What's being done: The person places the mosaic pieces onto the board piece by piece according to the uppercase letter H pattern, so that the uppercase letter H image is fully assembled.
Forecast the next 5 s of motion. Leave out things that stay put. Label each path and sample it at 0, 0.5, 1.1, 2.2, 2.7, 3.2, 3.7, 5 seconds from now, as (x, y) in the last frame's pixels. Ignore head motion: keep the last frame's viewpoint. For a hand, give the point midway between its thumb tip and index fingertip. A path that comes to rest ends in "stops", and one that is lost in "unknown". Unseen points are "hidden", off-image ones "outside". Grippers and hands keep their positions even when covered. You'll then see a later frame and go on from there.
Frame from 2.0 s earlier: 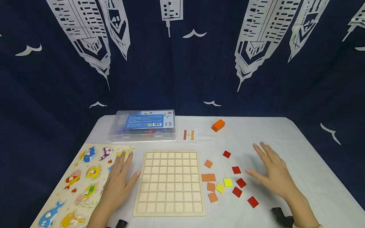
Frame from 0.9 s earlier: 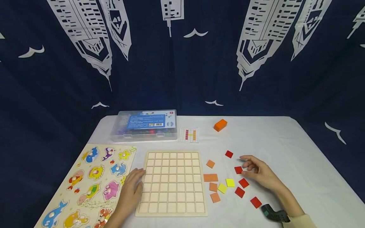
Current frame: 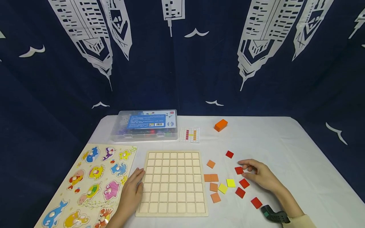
red square tile: (239, 170) (239, 169) (206, 153) (166, 162) stops
right hand: (244, 169) (245, 170) (212, 155) (171, 163) (203, 151) (234, 148) (235, 152) (235, 155)

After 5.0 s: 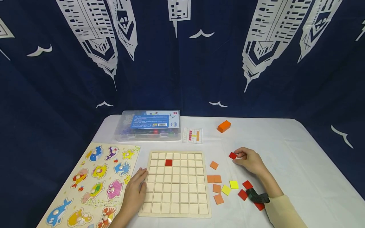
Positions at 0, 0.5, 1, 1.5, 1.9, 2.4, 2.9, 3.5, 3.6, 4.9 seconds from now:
red square tile: (233, 156) (233, 155) (230, 150) (182, 163) (169, 169) stops
right hand: (238, 157) (239, 157) (235, 152) (188, 164) (176, 170) (174, 171) (175, 171) (212, 168) (229, 168) (253, 181)

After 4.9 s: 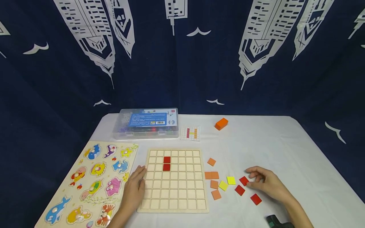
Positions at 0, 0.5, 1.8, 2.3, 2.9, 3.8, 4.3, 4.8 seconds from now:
red square tile: (244, 181) (244, 181) (245, 174) (203, 164) (168, 174) stops
right hand: (249, 177) (248, 179) (249, 175) (209, 166) (175, 175) (172, 176) (181, 173) (233, 176)

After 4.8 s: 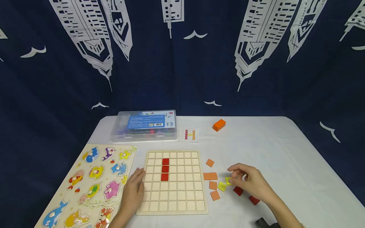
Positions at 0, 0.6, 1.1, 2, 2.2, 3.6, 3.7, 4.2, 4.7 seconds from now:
red square tile: (238, 191) (238, 191) (238, 191) (238, 190) (238, 189) (213, 175) (205, 173) (174, 180) (166, 185)
right hand: (231, 176) (247, 186) (245, 188) (243, 191) (243, 191) (220, 177) (212, 176) (180, 182) (173, 186)

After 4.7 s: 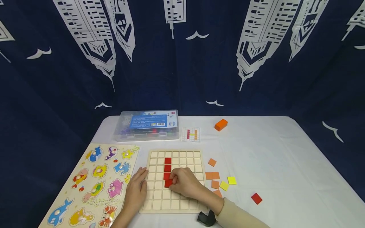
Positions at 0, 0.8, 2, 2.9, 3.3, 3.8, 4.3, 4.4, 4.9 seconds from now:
red square tile: (257, 198) (257, 198) (257, 198) (257, 198) (257, 197) (257, 195) (237, 182) (226, 179) (179, 184)
right hand: (175, 185) (183, 181) (263, 196) (261, 200) (261, 200) (263, 198) (242, 185) (232, 183) (186, 187)

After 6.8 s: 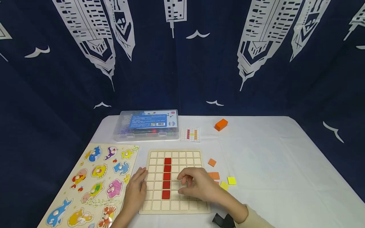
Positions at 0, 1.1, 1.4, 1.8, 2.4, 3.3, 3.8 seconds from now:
yellow square tile: (232, 181) (232, 181) (232, 181) (231, 180) (233, 178) (184, 171) (175, 176)
right hand: (183, 187) (243, 176) (238, 179) (237, 181) (239, 180) (191, 174) (181, 177)

